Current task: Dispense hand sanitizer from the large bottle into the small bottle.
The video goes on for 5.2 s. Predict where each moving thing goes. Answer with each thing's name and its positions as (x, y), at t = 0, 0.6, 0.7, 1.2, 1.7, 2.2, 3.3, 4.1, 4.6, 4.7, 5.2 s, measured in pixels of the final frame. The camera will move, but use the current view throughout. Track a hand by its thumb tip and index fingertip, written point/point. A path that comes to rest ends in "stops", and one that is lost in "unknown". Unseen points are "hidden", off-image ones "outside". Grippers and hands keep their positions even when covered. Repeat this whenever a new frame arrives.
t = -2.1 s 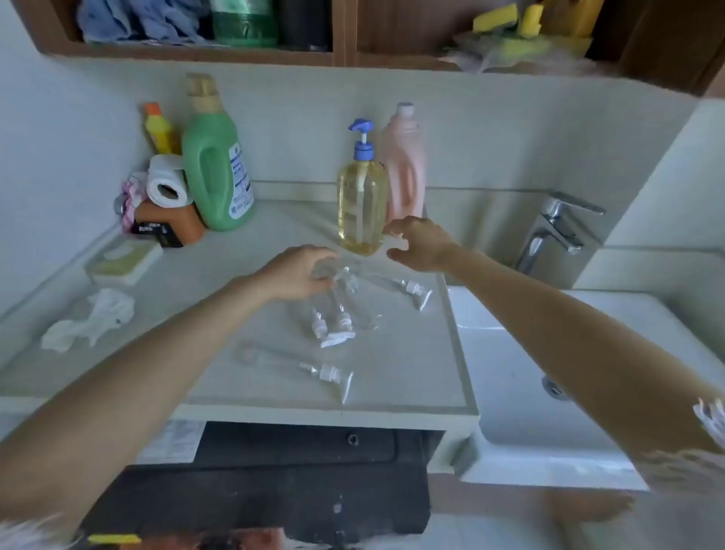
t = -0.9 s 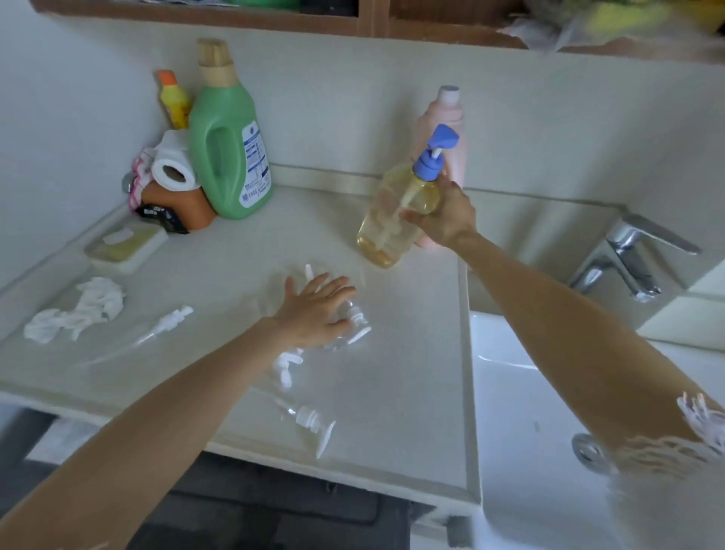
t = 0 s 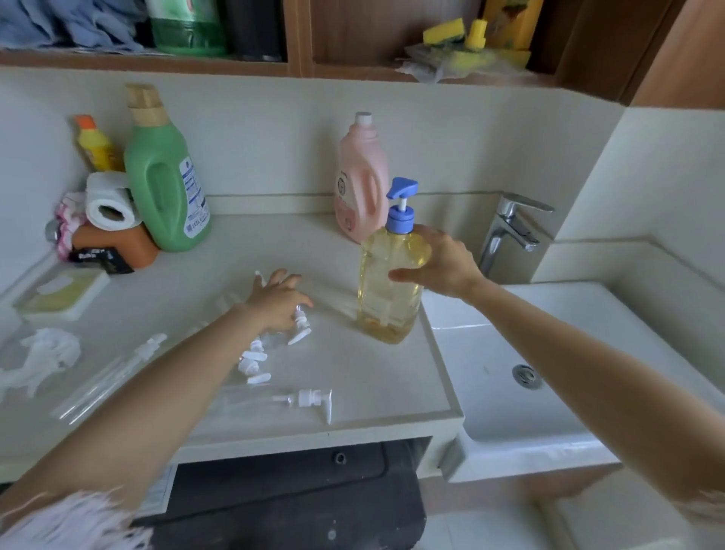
small clear bottle: (283, 306) (341, 258) (355, 235) (413, 261) (438, 299) (452, 325) (415, 344) (364, 343) (349, 310) (345, 275) (365, 251)
white pump head with tube: (300, 323) (318, 202) (320, 191) (354, 198) (374, 246) (388, 259) (312, 259) (327, 292) stops
left hand: (294, 313)/(313, 303) (328, 218)/(333, 205) (338, 206)/(338, 188) (361, 207)/(380, 203) (385, 251)/(403, 248) (401, 266)/(416, 260) (313, 265)/(326, 277) (330, 323)/(338, 301) (375, 322)/(359, 305) (369, 282)/(351, 263) (385, 254)/(368, 239)
right hand: (388, 273)/(403, 227) (395, 254)/(390, 235) (377, 259)/(377, 232) (425, 256)/(390, 293) (441, 303)/(427, 291) (456, 318)/(425, 307) (399, 367)/(408, 346) (352, 369)/(358, 344) (429, 260)/(421, 260) (444, 195)/(432, 186) (392, 185)/(382, 185)

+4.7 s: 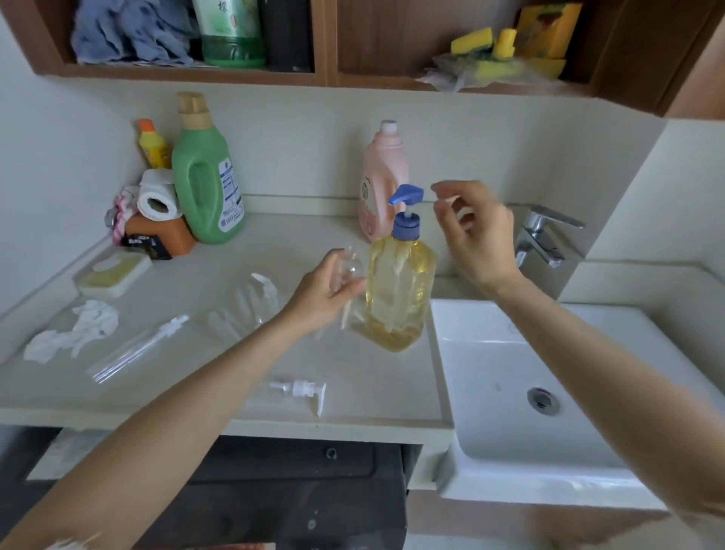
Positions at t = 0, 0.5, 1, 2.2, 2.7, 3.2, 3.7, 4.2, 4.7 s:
small clear bottle: (344, 273) (367, 253) (372, 219) (373, 221) (366, 229) (366, 215) (364, 230) (365, 221) (364, 223)
left hand: (369, 282)/(356, 263) (388, 257)/(375, 241) (396, 231)/(389, 209) (396, 241)/(398, 218) (372, 249)/(365, 228) (370, 223)/(371, 202) (371, 247)/(362, 229) (371, 234)/(361, 223) (368, 245)/(353, 224)
right hand: (443, 200)/(433, 192) (397, 189)/(388, 189) (415, 184)/(402, 186) (424, 193)/(407, 186) (420, 218)/(405, 201) (425, 192)/(408, 186) (423, 223)/(404, 204) (426, 199)/(407, 188) (420, 198)/(401, 194)

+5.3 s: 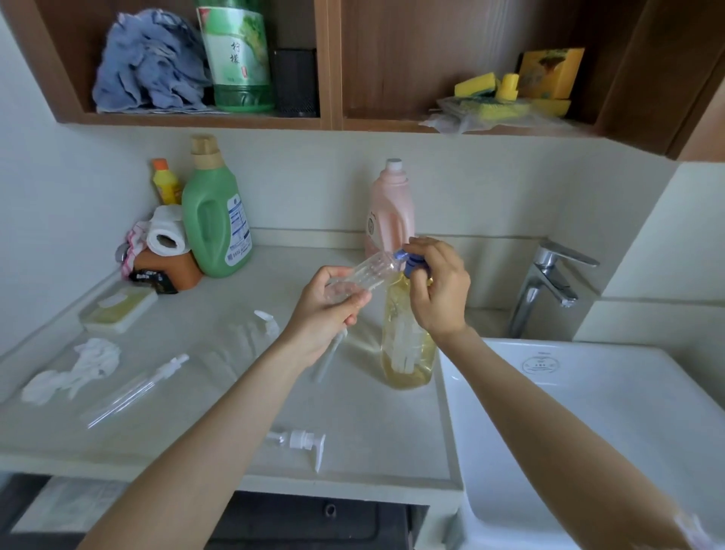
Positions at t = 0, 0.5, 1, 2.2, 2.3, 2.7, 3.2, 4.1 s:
small clear bottle: (362, 279) (364, 265) (361, 270) (363, 262) (364, 264) (359, 273) (362, 263) (361, 275)
left hand: (366, 297)/(355, 276) (369, 286)/(357, 262) (366, 288)/(354, 271) (365, 288)/(348, 260) (367, 289)/(347, 264) (368, 296)/(348, 276) (363, 270)/(364, 268) (341, 264)/(354, 289)
right hand: (422, 266)/(404, 251) (421, 255)/(410, 232) (420, 258)/(404, 244) (433, 231)/(412, 227) (428, 236)/(411, 228) (422, 257)/(401, 250) (428, 247)/(416, 233) (415, 261)/(409, 246)

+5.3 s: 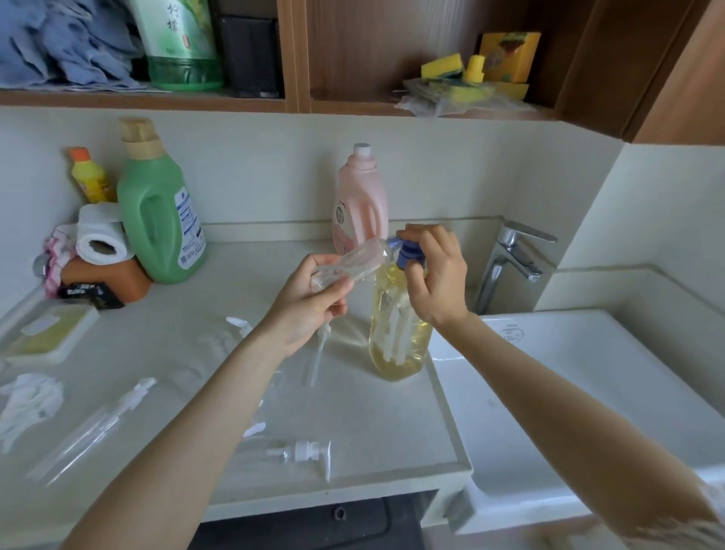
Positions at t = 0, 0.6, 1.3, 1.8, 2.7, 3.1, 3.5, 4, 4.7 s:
small clear bottle: (351, 265) (354, 273) (361, 267) (356, 271) (358, 273) (362, 271) (357, 276) (365, 285) (364, 284)
left hand: (351, 282)/(343, 264) (362, 291)/(347, 269) (364, 281)/(360, 280) (359, 292)/(347, 284) (333, 255)/(366, 277) (348, 259)/(364, 271) (346, 264)/(362, 274) (354, 276)/(371, 284) (356, 283)/(379, 284)
right hand: (415, 258)/(396, 241) (410, 269)/(395, 241) (418, 240)/(406, 223) (412, 264)/(401, 236) (409, 258)/(396, 237) (407, 250)/(400, 225) (406, 251)/(391, 237) (407, 250)/(400, 234) (422, 237)/(411, 224)

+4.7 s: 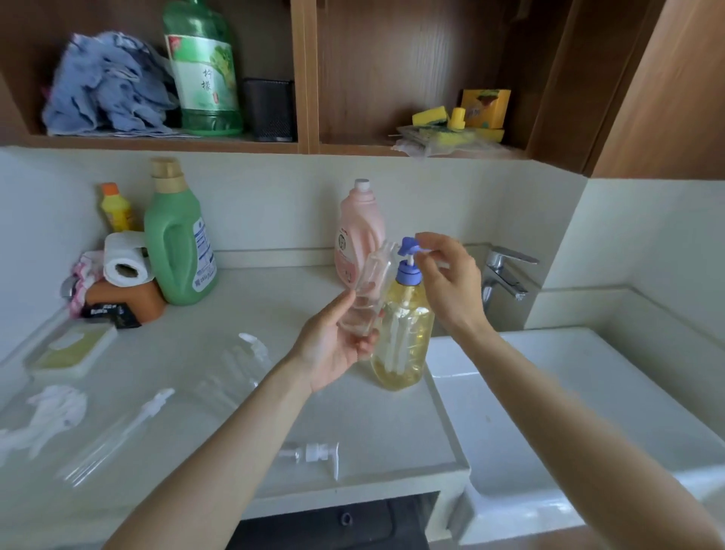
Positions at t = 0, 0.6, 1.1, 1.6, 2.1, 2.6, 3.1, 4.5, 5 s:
small clear bottle: (369, 293) (373, 235) (388, 234) (395, 241) (373, 287) (371, 290) (369, 287) (375, 290) (378, 288)
left hand: (363, 291)/(382, 293) (386, 293)/(386, 262) (404, 285)/(410, 262) (424, 278)/(424, 270) (388, 304)/(370, 294) (385, 302)/(365, 288) (377, 301)/(360, 288) (388, 297)/(363, 296) (400, 295)/(366, 294)
right hand: (418, 253)/(408, 242) (381, 183)/(364, 177) (379, 186)/(360, 171) (406, 222)/(384, 199) (410, 254)/(403, 241) (405, 251)/(401, 239) (413, 251)/(402, 240) (416, 262)/(393, 251) (421, 242)/(402, 236)

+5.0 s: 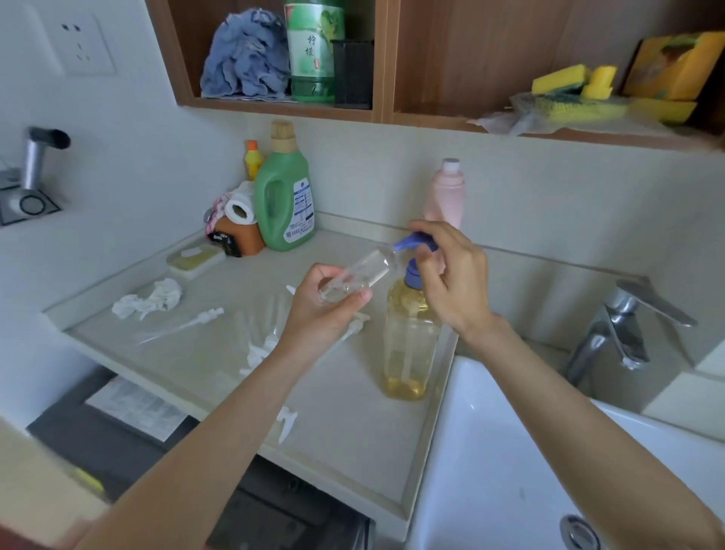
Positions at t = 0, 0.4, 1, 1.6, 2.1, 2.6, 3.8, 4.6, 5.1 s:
left hand: (374, 292)/(350, 280) (368, 292)/(351, 278) (375, 290)/(353, 273) (369, 289)/(355, 271) (369, 299)/(357, 275) (371, 298)/(360, 270) (375, 303)/(363, 280) (380, 301)/(366, 294) (373, 296)/(355, 281)
right hand: (426, 239)/(412, 228) (420, 264)/(413, 247) (420, 256)/(407, 241) (418, 260)/(407, 244) (423, 256)/(406, 252) (430, 245)/(414, 236) (426, 261)/(407, 253) (422, 271)/(411, 246) (428, 242)/(408, 234)

